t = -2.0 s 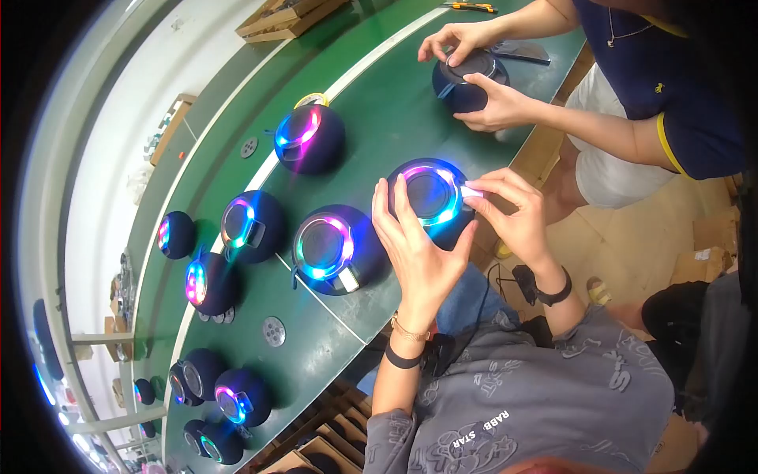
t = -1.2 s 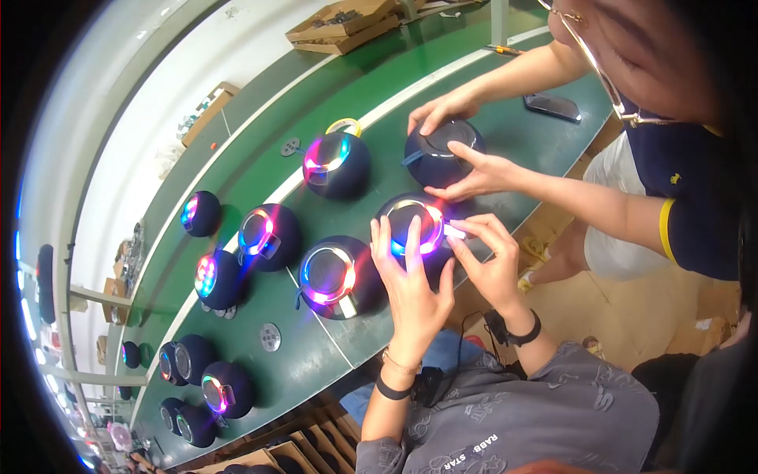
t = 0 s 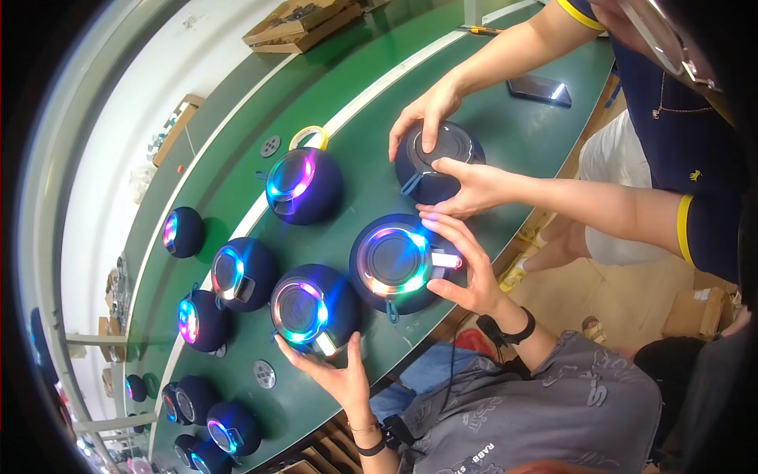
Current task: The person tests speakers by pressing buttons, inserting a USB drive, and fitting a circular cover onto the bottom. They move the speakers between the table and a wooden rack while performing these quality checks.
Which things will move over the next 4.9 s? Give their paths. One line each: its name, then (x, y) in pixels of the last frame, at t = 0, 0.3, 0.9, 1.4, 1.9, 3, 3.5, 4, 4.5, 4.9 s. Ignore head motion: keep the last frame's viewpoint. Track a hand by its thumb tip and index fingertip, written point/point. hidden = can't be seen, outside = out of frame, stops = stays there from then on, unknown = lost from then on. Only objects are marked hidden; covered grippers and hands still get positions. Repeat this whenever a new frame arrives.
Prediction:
round navy LED speaker: (399, 263) (400, 261) (398, 260) (400, 260) hidden (405, 275) (401, 282) (399, 282) (397, 269) (396, 259)
round navy LED speaker: (314, 308) (314, 307) (314, 306) (314, 306) (316, 306) (304, 292) stops
silver and red USB drive: (445, 260) (447, 260) (445, 259) (446, 259) hidden (448, 275) (441, 297) (435, 300) (432, 288) (429, 278)
silver and green USB drive: (326, 344) (325, 344) (326, 343) (327, 342) (329, 341) (314, 324) stops
left hand: (356, 334)/(273, 335) (356, 334)/(274, 336) (354, 333)/(276, 334) (356, 334)/(276, 334) (356, 334)/(276, 333) (341, 338)/(283, 335) (325, 350)/(289, 344) (321, 354)/(292, 348) (326, 356)/(300, 353) (334, 356)/(351, 369)

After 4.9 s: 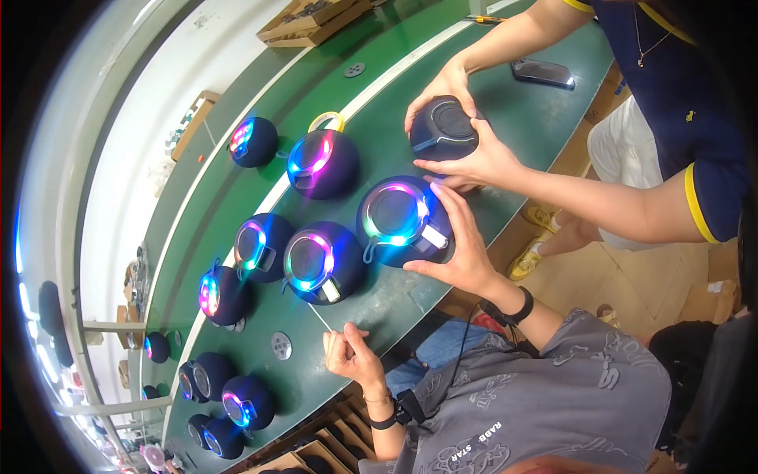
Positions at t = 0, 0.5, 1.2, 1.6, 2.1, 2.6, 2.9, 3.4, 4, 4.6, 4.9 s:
round navy LED speaker: (404, 220) (404, 225) (420, 246) (415, 227) (392, 212) stops
round navy speaker with exposed LEDs: (253, 141) (253, 141) (253, 141) (253, 141) (253, 141) (253, 141) (253, 141) (253, 141) (253, 141) (312, 25) outside
silver and red USB drive: (435, 237) (433, 240) (456, 278) (446, 249) (421, 228) stops
dark circular cover: (354, 70) (354, 70) (354, 70) (354, 70) (354, 70) (354, 70) (354, 70) (354, 70) (354, 70) outside (468, 3)
left hand: (347, 322)/(364, 335) (380, 244)/(352, 220) (391, 254)/(378, 223) (454, 262)/(363, 214) (422, 246)/(356, 224) (420, 274)/(403, 268) (426, 273)/(417, 277) (371, 303)/(366, 310) (295, 75)/(250, 71) (310, 59)/(268, 52) (276, 52)/(221, 36)
right hand: (405, 269)/(437, 182) (425, 224)/(428, 178) (417, 230)/(417, 207) (438, 202)/(419, 186) (408, 204)/(388, 198) (414, 211)/(401, 204) (411, 215)/(399, 208) (464, 54)/(456, 42) (408, 60)/(411, 23) (412, 43)/(418, 36) (428, 50)/(430, 48)

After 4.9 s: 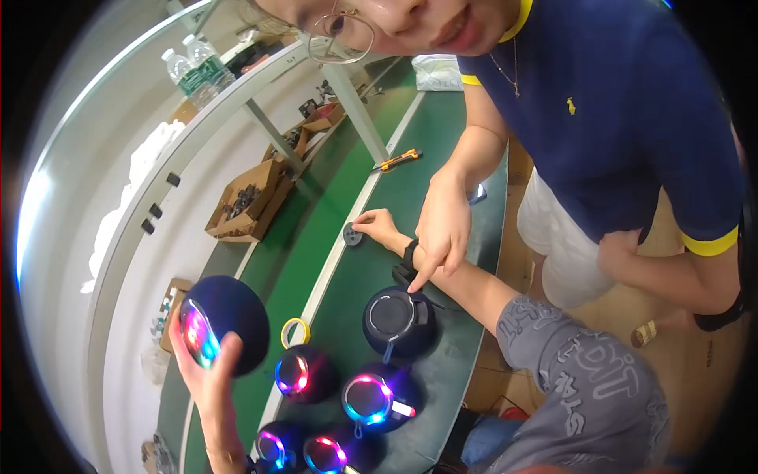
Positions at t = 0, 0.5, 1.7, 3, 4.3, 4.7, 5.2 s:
round navy LED speaker: (379, 398) (379, 398) (379, 398) (412, 440) outside hidden hidden
round navy LED speaker: (338, 454) (338, 454) (339, 453) (335, 462) (326, 469) (336, 459) outside
round navy speaker with exposed LEDs: (223, 326) outside outside stops
silver and red USB drive: (403, 409) (403, 409) (403, 409) (425, 382) (406, 386) stops
silver and green USB drive: (350, 472) (350, 472) (364, 445) hidden (431, 374) stops
dark circular cover: (353, 233) (382, 264) hidden (400, 294) hidden hidden hidden
left hand: (234, 335)/(183, 304) outside (375, 455)/(313, 449) (446, 447)/(392, 442) outside unknown
right hand: (352, 227)/(353, 223) (381, 248)/(378, 248) (370, 453)/(363, 445) (435, 389)/(428, 376) outside/(306, 441) (345, 456)/(314, 430) outside

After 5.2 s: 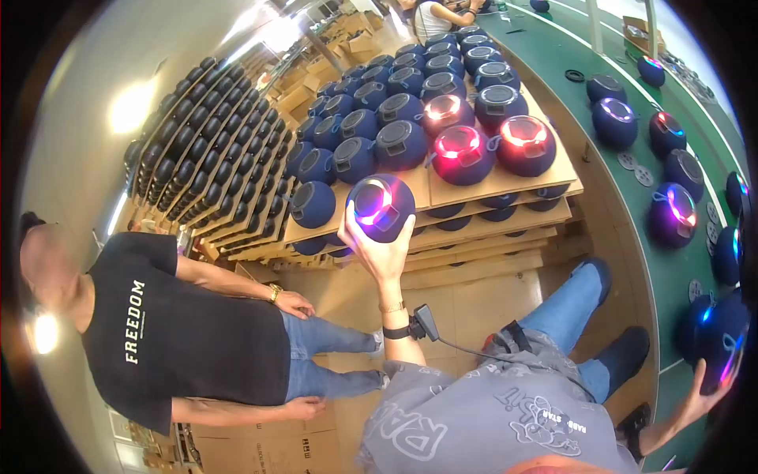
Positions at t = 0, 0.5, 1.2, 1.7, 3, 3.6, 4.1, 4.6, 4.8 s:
round navy LED speaker: (380, 207) (352, 200) stops
round navy LED speaker: (715, 344) (420, 198) (405, 187) (395, 180) (405, 181) stops
left hand: (410, 218)/(351, 200) (368, 216)/(325, 190) (422, 211)/(392, 191) (407, 202)/(368, 189) (369, 213)/(331, 205) (524, 253)/(516, 261) (638, 358)/(627, 359) (730, 154)/(720, 177) unknown

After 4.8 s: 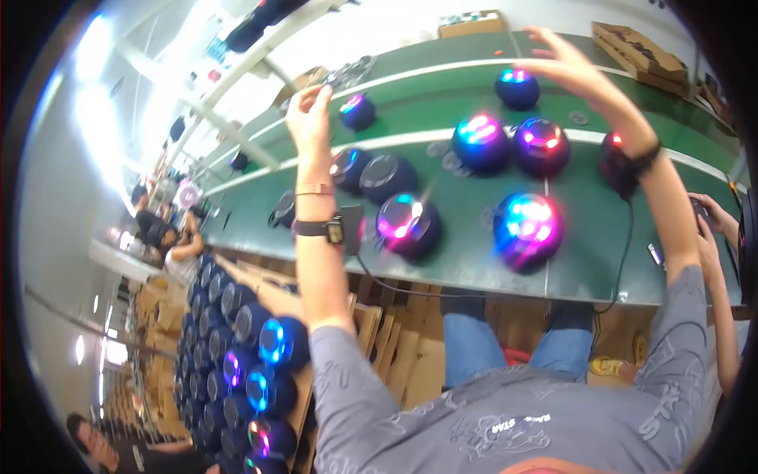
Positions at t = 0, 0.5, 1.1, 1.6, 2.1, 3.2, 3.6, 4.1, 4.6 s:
round navy speaker with exposed LEDs: (518, 88) (522, 88) (435, 138) (189, 344) (463, 288) (470, 255) (508, 289) (603, 217) (607, 210)
round navy speaker with exposed LEDs: (358, 113) (365, 113) (336, 77) (202, 420) (373, 306) (334, 310) (394, 326) (470, 244) (448, 221)
left hand: (327, 87)/(323, 89) (379, 105)/(342, 92) (344, 83)/(296, 82) (212, 420)/(180, 461) (401, 341)/(333, 323) (368, 331)/(289, 336) (389, 377)/(345, 311) (499, 266)/(445, 228) (482, 230)/(426, 210)
right hand: (515, 61)/(520, 27) (507, 94)/(513, 77) (452, 90)/(435, 32) (227, 355)/(153, 321) (460, 314)/(447, 253) (470, 281)/(471, 217) (503, 333)/(526, 250) (589, 244)/(615, 189) (525, 234)/(566, 180)

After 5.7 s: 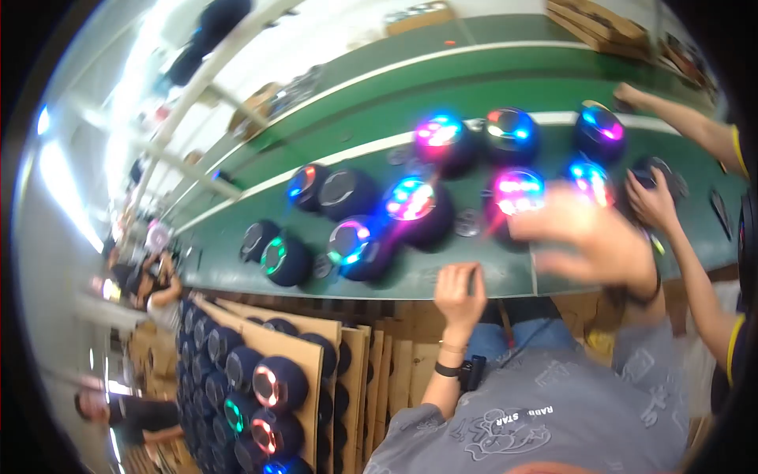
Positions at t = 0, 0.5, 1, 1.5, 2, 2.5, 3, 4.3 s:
round navy speaker with exposed LEDs: (586, 190) (586, 190) (586, 190) (586, 190) (586, 190) (586, 190) (586, 190) (608, 247)
dark circular cover: (348, 139) (348, 139) (357, 139) (432, 194) (573, 327) (594, 319) (591, 311) (654, 256)
left hand: (476, 268)/(475, 266) (323, 107)/(316, 93) (361, 135)/(344, 131) (524, 136)/(527, 104) (587, 323)/(591, 316) (606, 297)/(615, 285) (615, 286)/(628, 261) (612, 281)/(604, 202)
right hand: (543, 264)/(523, 232) (532, 274)/(534, 266) (536, 272)/(542, 260) (610, 260)/(624, 197) (614, 325)/(613, 318) (625, 325)/(620, 303) (623, 325)/(622, 299) (682, 243)/(656, 225)

